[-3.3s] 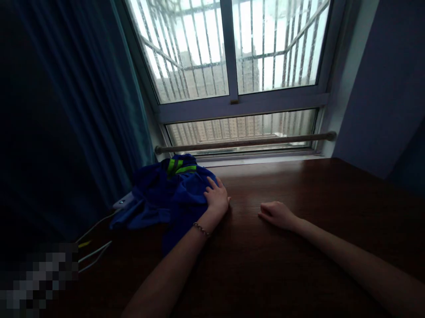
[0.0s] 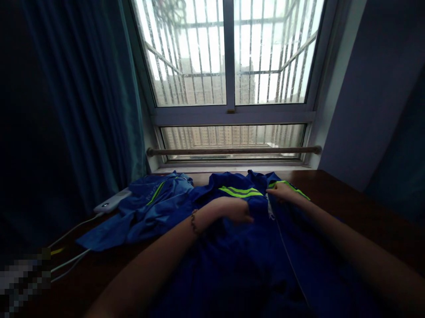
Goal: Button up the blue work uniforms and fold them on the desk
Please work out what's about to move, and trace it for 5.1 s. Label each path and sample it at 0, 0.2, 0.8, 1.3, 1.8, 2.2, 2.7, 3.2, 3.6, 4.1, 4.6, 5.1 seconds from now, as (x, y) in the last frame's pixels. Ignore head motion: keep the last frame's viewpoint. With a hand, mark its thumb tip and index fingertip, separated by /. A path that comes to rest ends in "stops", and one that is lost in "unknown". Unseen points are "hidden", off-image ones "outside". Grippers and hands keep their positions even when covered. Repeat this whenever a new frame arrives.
dark blue work jacket with neon stripes: (262, 247) (261, 246) (260, 239) (258, 241) (257, 243) (257, 243) (257, 243) (256, 243) (256, 244) stops
left hand: (252, 220)/(242, 225) (264, 188)/(263, 190) (252, 193)/(244, 190) (253, 199)/(256, 200) (252, 201)/(252, 199) (252, 198)/(251, 197) (251, 191)/(249, 190) (251, 192)/(250, 192) (252, 193)/(252, 193) (249, 193)/(248, 193) (250, 194)/(248, 188) (258, 202)/(258, 188)
right hand: (265, 196)/(272, 201) (266, 195)/(269, 196) (264, 193)/(263, 192) (261, 193)/(260, 191) (265, 184)/(263, 181) (262, 185)/(259, 182) (257, 189)/(252, 190) (255, 190)/(251, 190) (255, 191)/(252, 193) (253, 194)/(255, 195) (254, 189)/(257, 196) (263, 202)/(262, 200)

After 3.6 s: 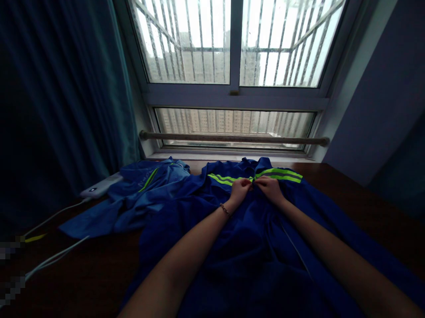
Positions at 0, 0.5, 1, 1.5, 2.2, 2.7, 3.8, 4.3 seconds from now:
left hand: (253, 184)/(253, 184) (250, 184)/(249, 183) (250, 185)/(248, 179) (259, 194)/(259, 179) (260, 204)/(260, 201) (260, 204)/(255, 202) (256, 199)/(253, 200) (253, 198)/(249, 194)
right hand: (257, 183)/(253, 184) (254, 186)/(256, 186) (256, 180)/(258, 187) (265, 195)/(264, 192) (270, 193)/(270, 195) (265, 203)/(260, 204) (257, 200)/(257, 201) (257, 201)/(259, 202)

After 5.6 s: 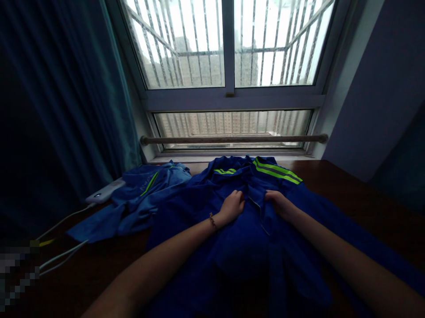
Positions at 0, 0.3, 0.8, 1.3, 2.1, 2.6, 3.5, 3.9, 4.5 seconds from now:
dark blue work jacket with neon stripes: (252, 225) (251, 226) (248, 225) (250, 227) (250, 227) (249, 228) (250, 228) (250, 229) (247, 212)
left hand: (246, 202)/(246, 202) (244, 207)/(245, 206) (245, 201)/(241, 203) (248, 205)/(243, 203) (250, 205)/(244, 201) (249, 208)/(243, 197) (251, 211)/(247, 214) (249, 213)/(249, 209) (239, 190)/(238, 192)
right hand: (265, 200)/(263, 198) (264, 195)/(264, 191) (249, 205)/(246, 204) (248, 204)/(245, 202) (249, 207)/(249, 207) (249, 201)/(251, 204) (252, 203)/(253, 206) (249, 202)/(252, 208) (238, 245)/(245, 222)

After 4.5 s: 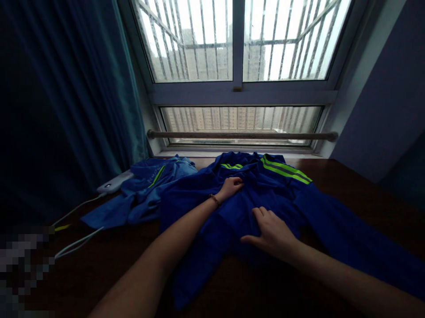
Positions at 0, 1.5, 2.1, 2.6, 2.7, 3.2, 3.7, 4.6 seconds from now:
dark blue work jacket with neon stripes: (252, 208) (251, 226) (255, 221) (251, 242) (252, 240) (252, 239) (260, 236) (262, 239)
left hand: (245, 185)/(243, 187) outside (180, 268)/(193, 260) outside outside (228, 305)/(228, 308) outside (265, 317)/outside
right hand: (244, 238)/(251, 217) (299, 231)/(286, 230) (301, 286)/(287, 266) unknown

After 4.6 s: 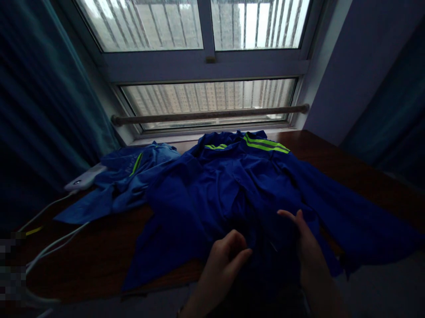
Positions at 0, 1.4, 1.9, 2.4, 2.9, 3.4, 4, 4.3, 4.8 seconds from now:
left hand: (250, 249)/(246, 254) (258, 300)/(253, 293) (255, 267)/(257, 274) (246, 229)/(249, 231) (244, 229)/(246, 233) (243, 230)/(246, 229) (247, 230)/(246, 237) (242, 231)/(242, 235) (243, 227)/(241, 224)
right hand: (292, 215)/(274, 212) (282, 215)/(274, 210) (284, 227)/(278, 219) (258, 232)/(255, 223) (257, 224)/(249, 229) (253, 230)/(248, 231) (251, 232)/(251, 239) (248, 235)/(252, 239) (251, 232)/(249, 235)

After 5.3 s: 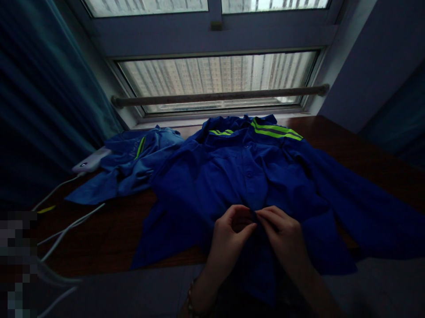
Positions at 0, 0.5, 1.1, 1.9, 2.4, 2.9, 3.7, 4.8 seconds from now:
left hand: (256, 225)/(251, 213) (244, 163)/(234, 158) (242, 164)/(235, 163) (237, 167)/(230, 158) (242, 166)/(235, 160) (246, 172)/(249, 165) (249, 169)/(246, 166) (246, 162)/(241, 159)
right hand: (260, 217)/(253, 216) (244, 157)/(243, 158) (243, 167)/(241, 164) (243, 165)/(240, 163) (244, 161)/(243, 163) (263, 167)/(258, 158) (254, 158)/(251, 164) (248, 169)/(250, 170)

